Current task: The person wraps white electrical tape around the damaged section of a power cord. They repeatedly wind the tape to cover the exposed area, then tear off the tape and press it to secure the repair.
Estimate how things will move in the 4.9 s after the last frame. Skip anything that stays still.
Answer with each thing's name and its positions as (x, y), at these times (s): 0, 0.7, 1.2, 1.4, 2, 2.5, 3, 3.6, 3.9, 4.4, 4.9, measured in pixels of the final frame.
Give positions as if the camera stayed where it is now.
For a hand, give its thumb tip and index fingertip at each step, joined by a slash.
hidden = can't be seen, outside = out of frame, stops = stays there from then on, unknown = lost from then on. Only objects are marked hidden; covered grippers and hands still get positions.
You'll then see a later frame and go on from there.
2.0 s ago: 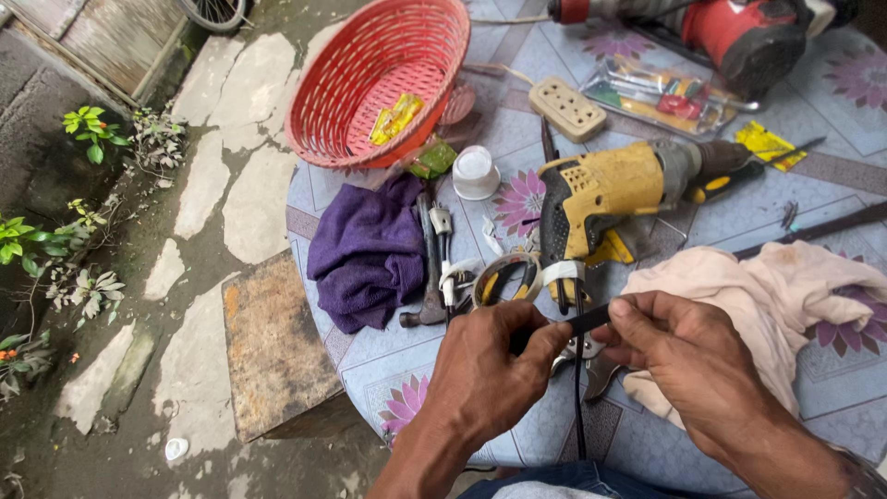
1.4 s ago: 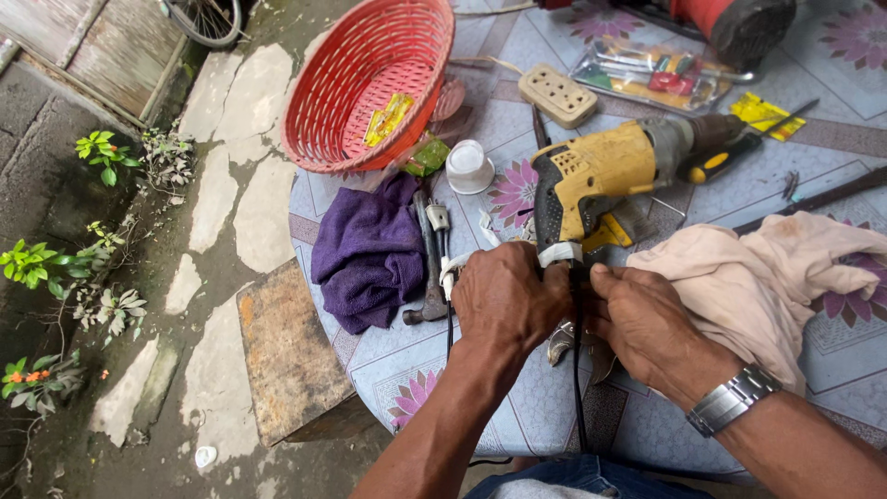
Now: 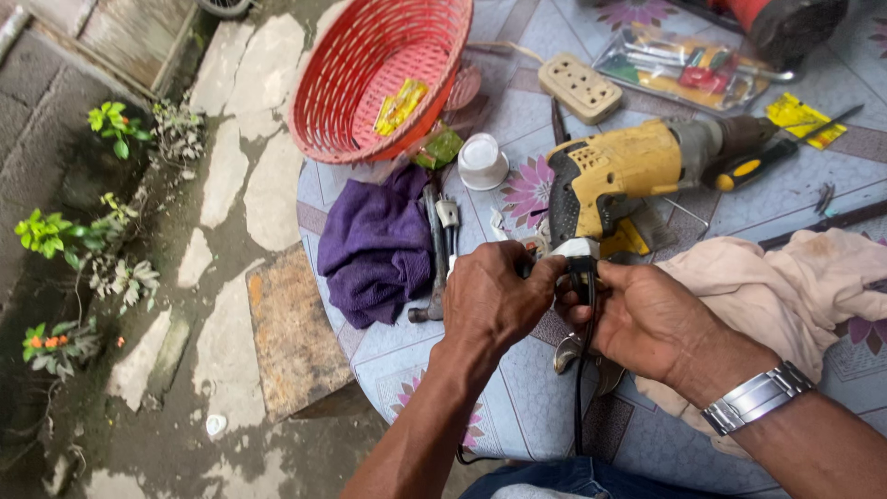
yellow electric drill with black cord: (617, 166) (588, 165) (586, 164) (585, 163) (587, 163) (587, 160) (592, 147) (596, 140) (603, 135) (612, 151) (617, 155)
white tape roll: (509, 263) (509, 263) (509, 263) (509, 263) (509, 263) (509, 263) (512, 270) (519, 266) (515, 265) (515, 272) (525, 279)
black electrical tape roll: (527, 268) (516, 272) (500, 296) (498, 292) (493, 281) (489, 284) hidden hidden hidden hidden hidden
left hand: (557, 260)/(530, 275) (534, 254)/(515, 275) (538, 268)/(534, 289) (538, 278)/(543, 295) (519, 263)/(523, 276) (514, 260)/(520, 278) (540, 268)/(550, 278) (569, 269)/(580, 264) (561, 269)/(568, 269) (580, 282)/(590, 286) (499, 334)/(526, 341)
right hand: (592, 262)/(564, 265) (583, 262)/(555, 272) (583, 264)/(555, 276) (581, 262)/(557, 269) (579, 264)/(562, 274) (581, 264)/(564, 274) (583, 260)/(565, 264) (588, 245)/(566, 250) (594, 243)/(557, 253) (601, 252)/(550, 255) (598, 255)/(560, 258)

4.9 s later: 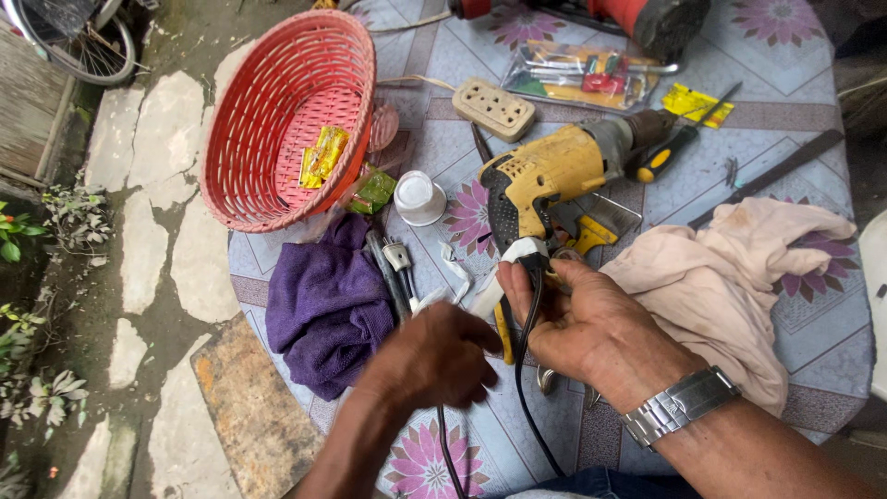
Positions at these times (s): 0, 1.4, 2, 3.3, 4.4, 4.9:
black electrical tape roll: hidden hidden hidden (478, 270) (451, 282) hidden
left hand: (474, 359)/(502, 358) (574, 247)/(572, 233) (533, 260)/(513, 247) (494, 267)/(473, 281) (480, 266)/(480, 284) (482, 270)/(487, 293)
right hand: (552, 257)/(518, 267) (528, 269)/(510, 281) (511, 300)/(495, 297) (524, 258)/(499, 261) (530, 248)/(503, 263) (492, 260)/(499, 289)

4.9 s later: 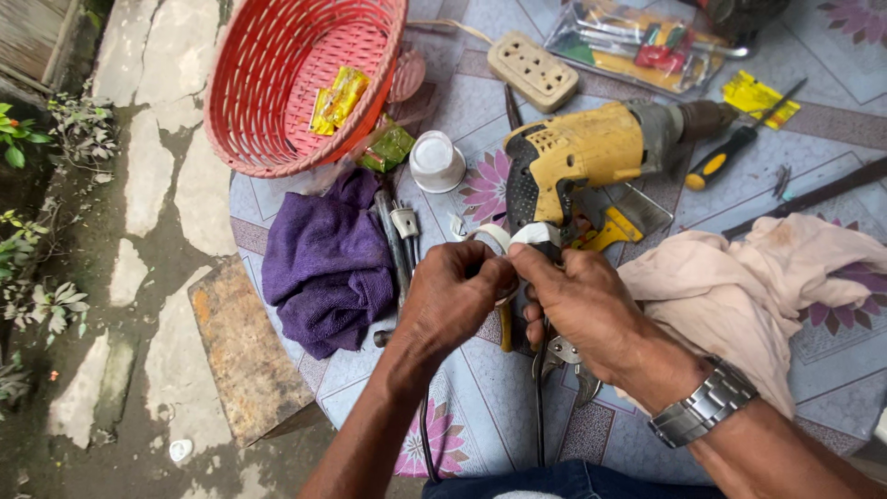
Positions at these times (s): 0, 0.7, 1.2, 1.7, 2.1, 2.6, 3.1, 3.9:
white tape roll: (489, 243) (489, 243) (489, 243) (489, 243) (489, 243) (489, 243) (494, 251) (500, 228)
left hand: (501, 260)/(503, 283) (502, 260)/(507, 288) (504, 264)/(509, 287) (514, 273)/(513, 297) (482, 244)/(463, 188) (513, 243)/(507, 267) (506, 237)/(508, 249) (496, 234)/(508, 251)
right hand: (514, 250)/(517, 280) (532, 232)/(519, 258) (533, 245)/(535, 264) (526, 250)/(532, 273) (524, 250)/(536, 277) (522, 248)/(535, 272) (521, 251)/(534, 274) (521, 255)/(535, 276)

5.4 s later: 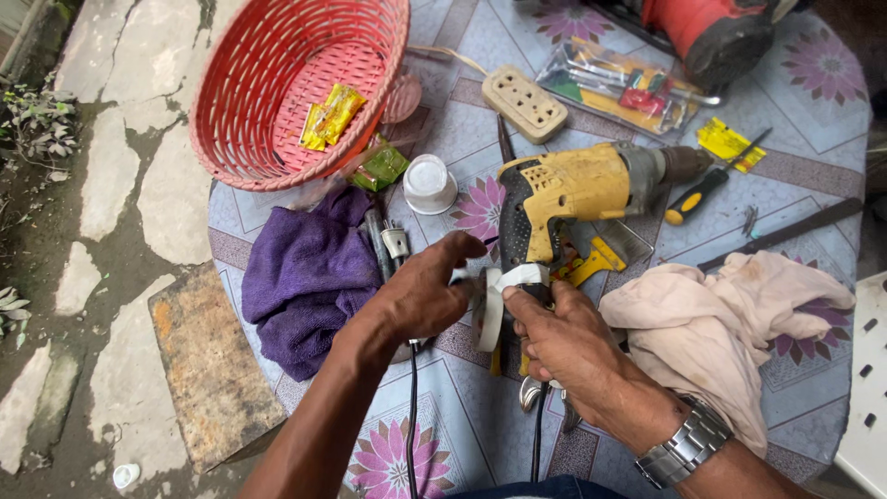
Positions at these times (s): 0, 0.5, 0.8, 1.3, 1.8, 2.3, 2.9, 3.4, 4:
white tape roll: (488, 308) (453, 274) (458, 286) (462, 298) (466, 308) (469, 318) (419, 311) (413, 308) (407, 304)
left hand: (478, 280)/(484, 242) (459, 276)/(454, 254) (461, 286)/(462, 272) (504, 282)/(499, 270) (502, 280)/(501, 280) (467, 248)/(463, 248) (403, 272)/(391, 265) (502, 258)/(491, 269) (504, 271)/(512, 278)

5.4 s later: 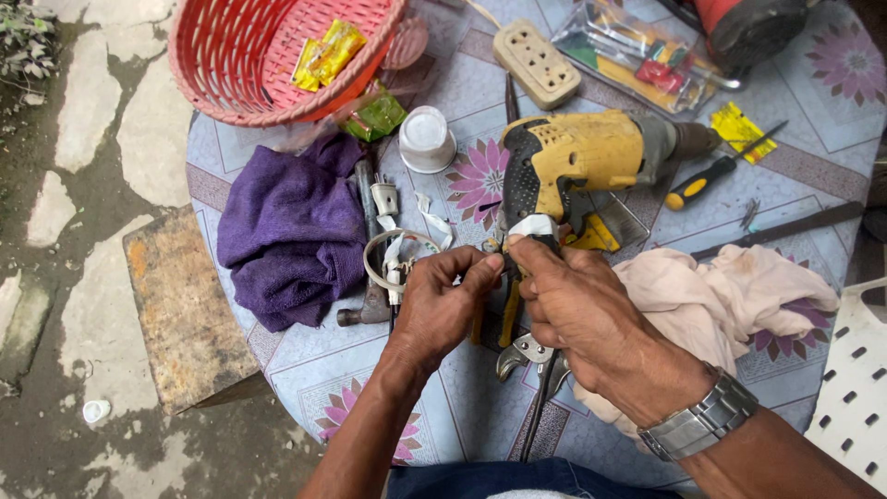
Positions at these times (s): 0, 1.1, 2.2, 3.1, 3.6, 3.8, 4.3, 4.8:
yellow electric drill with black cord: (577, 154) (570, 145) (564, 146) (566, 150) (548, 147) (547, 157) (560, 149) (542, 164)
black electrical tape roll: (493, 255) (530, 263) (508, 274) hidden hidden hidden hidden hidden
left hand: (499, 257)/(501, 280) (518, 267)/(526, 256) (517, 249)/(533, 237) (600, 236)/(580, 214) (586, 245)/(572, 232) (583, 236)/(564, 233) (576, 250)/(571, 237) (557, 256)/(559, 242)
right hand: (516, 244)/(521, 271) (560, 240)/(513, 255) (538, 259)/(517, 267) (524, 266)/(523, 260) (513, 317)/(506, 300) (511, 327)/(505, 300) (489, 317)/(476, 284) (489, 317)/(487, 304)

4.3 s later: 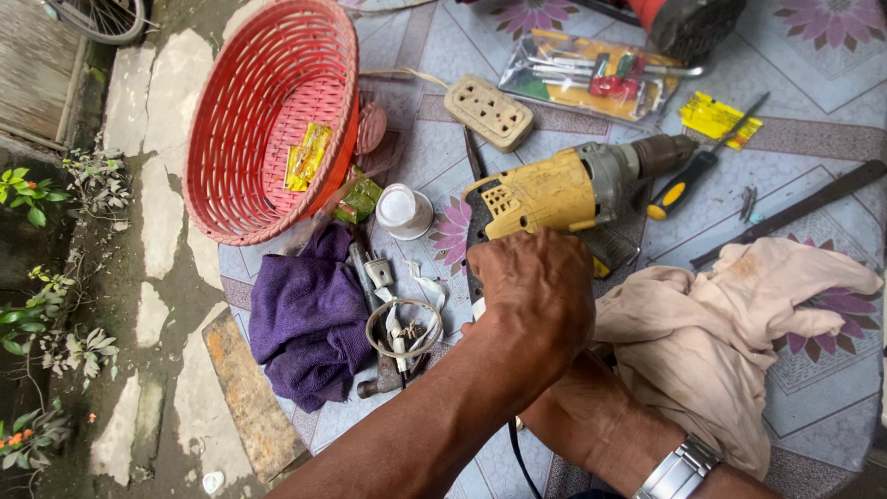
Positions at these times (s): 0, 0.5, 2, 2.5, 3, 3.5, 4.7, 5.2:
left hand: (562, 302)/(560, 286) (543, 311)/(546, 294) (492, 303)/(473, 325) (490, 302)/(475, 324) (479, 303)/(476, 319) (469, 306)/(469, 321) (488, 308)/(496, 330) (493, 301)/(512, 311)
right hand: (491, 377)/(481, 341) (506, 367)/(506, 351) (507, 285)/(486, 315) (506, 278)/(493, 307) (506, 273)/(496, 302) (511, 295)/(493, 310) (537, 288)/(504, 306) (538, 287)/(505, 298)

